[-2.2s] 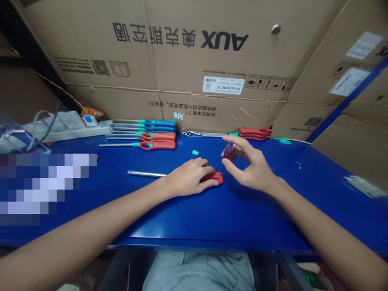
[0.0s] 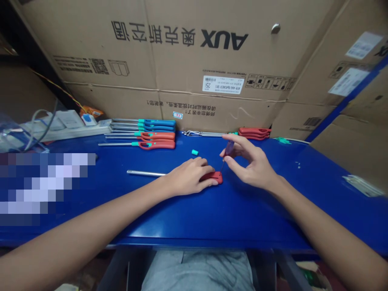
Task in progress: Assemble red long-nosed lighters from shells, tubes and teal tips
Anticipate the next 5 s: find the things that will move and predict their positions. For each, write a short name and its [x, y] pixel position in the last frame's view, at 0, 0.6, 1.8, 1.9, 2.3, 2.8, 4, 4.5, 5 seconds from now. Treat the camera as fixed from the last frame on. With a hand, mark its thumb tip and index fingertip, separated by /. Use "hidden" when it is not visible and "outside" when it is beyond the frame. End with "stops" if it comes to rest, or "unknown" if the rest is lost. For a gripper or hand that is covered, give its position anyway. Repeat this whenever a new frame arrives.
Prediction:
red long-nosed lighter: [209, 175] [209, 175] [209, 175] [209, 176] [209, 176] [206, 174] [212, 162] [216, 151] [215, 151]
small purple-handled screwdriver: [227, 154] [227, 153] [228, 152] [228, 152] [234, 149] [229, 153] hidden [226, 159] [226, 159]
teal plastic tip: [195, 152] [195, 152] [195, 152] [195, 152] [195, 152] hidden [162, 124] stops
left hand: [218, 183]/[211, 176] [218, 183]/[211, 176] [218, 182]/[211, 175] [218, 182]/[212, 175] [218, 183]/[211, 176] [215, 171]/[213, 166] [165, 129]/[163, 125] [166, 128]/[167, 121] [165, 124]/[165, 121]
right hand: [227, 159]/[221, 138] [226, 159]/[222, 136] [226, 157]/[222, 138] [225, 157]/[222, 139] [230, 150]/[231, 131] [228, 155]/[231, 155] [223, 167]/[212, 156] [221, 159]/[215, 149] [220, 159]/[214, 150]

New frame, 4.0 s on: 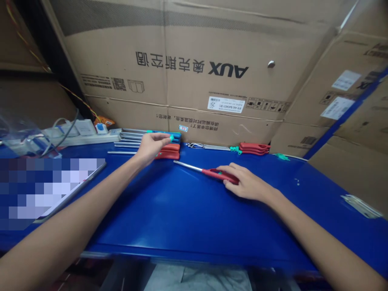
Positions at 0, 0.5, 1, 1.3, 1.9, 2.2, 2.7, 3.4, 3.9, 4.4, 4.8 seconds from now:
red long-nosed lighter: [215, 175] [219, 164] [218, 164] [218, 165] [216, 170] [214, 172] [221, 176] [228, 197] [221, 179] [219, 180] [233, 197]
teal plastic tip: [171, 137] [174, 138] [172, 137] [174, 137] [172, 138] [172, 139] [182, 143] [180, 143] [183, 147] [181, 150] [188, 151]
left hand: [172, 141]/[171, 138] [173, 141]/[176, 135] [173, 137]/[174, 134] [173, 136]/[175, 133] [176, 139]/[177, 136] [178, 139]/[177, 137] [187, 145]/[186, 143] [185, 144]/[184, 143] [190, 148]/[189, 150] [187, 150]/[187, 150] [194, 153]/[193, 150]
right hand: [225, 181]/[215, 169] [224, 172]/[218, 162] [223, 172]/[217, 164] [222, 173]/[217, 164] [220, 178]/[216, 171] [216, 179]/[213, 173] [217, 179]/[221, 184] [212, 178]/[215, 190] [218, 181]/[221, 186] [217, 181]/[220, 186] [214, 178]/[220, 190]

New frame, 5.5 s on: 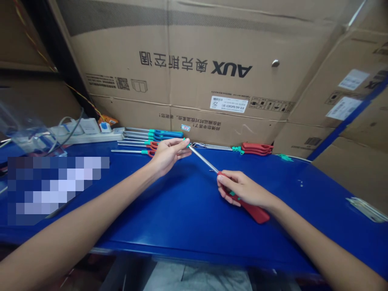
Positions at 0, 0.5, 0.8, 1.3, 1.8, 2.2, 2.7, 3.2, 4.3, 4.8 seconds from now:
red long-nosed lighter: [230, 192] [220, 175] [220, 168] [221, 166] [221, 166] [223, 171] [223, 172] [228, 166] [229, 174] [230, 172]
teal plastic tip: [186, 141] [174, 132] [178, 128] [184, 127] [183, 127] [176, 128] [174, 131] [198, 150] [204, 155] [199, 146]
left hand: [191, 141]/[189, 143] [178, 130]/[177, 132] [178, 132]/[180, 135] [204, 161]/[199, 164] [200, 154]/[198, 157] [180, 131]/[185, 131] [178, 130]/[181, 131] [207, 160]/[204, 148] [219, 167]/[206, 159] [211, 154]/[204, 149]
right hand: [216, 176]/[221, 188] [220, 191]/[213, 178] [217, 178]/[216, 176] [218, 177]/[220, 176] [218, 178]/[217, 174] [224, 181]/[220, 178] [224, 183]/[220, 181] [228, 172]/[224, 166] [230, 176]/[225, 178] [231, 173]/[229, 176]

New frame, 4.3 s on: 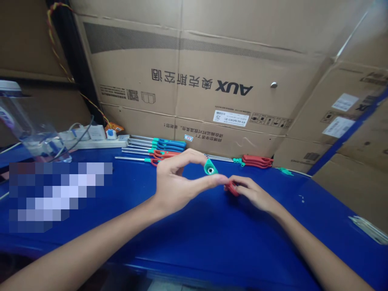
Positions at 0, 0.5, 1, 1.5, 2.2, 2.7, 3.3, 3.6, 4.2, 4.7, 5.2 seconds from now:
red long-nosed lighter: [232, 187] [233, 184] [232, 178] [228, 179] [224, 183] [223, 182] [216, 184] [213, 184] [213, 183] [221, 189] [225, 190]
teal plastic tip: [210, 168] [206, 160] [186, 138] [179, 134] [179, 136] [176, 136] [180, 127] [182, 127] [182, 127] [177, 139] [174, 167]
left hand: [225, 180]/[212, 172] [217, 168]/[211, 162] [196, 142]/[192, 140] [185, 135]/[187, 137] [184, 136]/[186, 137] [196, 151]/[197, 143] [213, 171]/[211, 170] [213, 173]/[212, 172] [213, 173]/[211, 173] [218, 183]/[221, 183] [224, 194]/[224, 197]
right hand: [232, 189]/[227, 190] [234, 186]/[232, 188] [227, 183]/[228, 183] [222, 188]/[227, 186] [223, 192]/[218, 187] [221, 190]/[217, 187] [213, 198]/[207, 186] [208, 196]/[208, 192] [208, 197]/[206, 182] [222, 191]/[218, 188] [228, 191]/[222, 190]

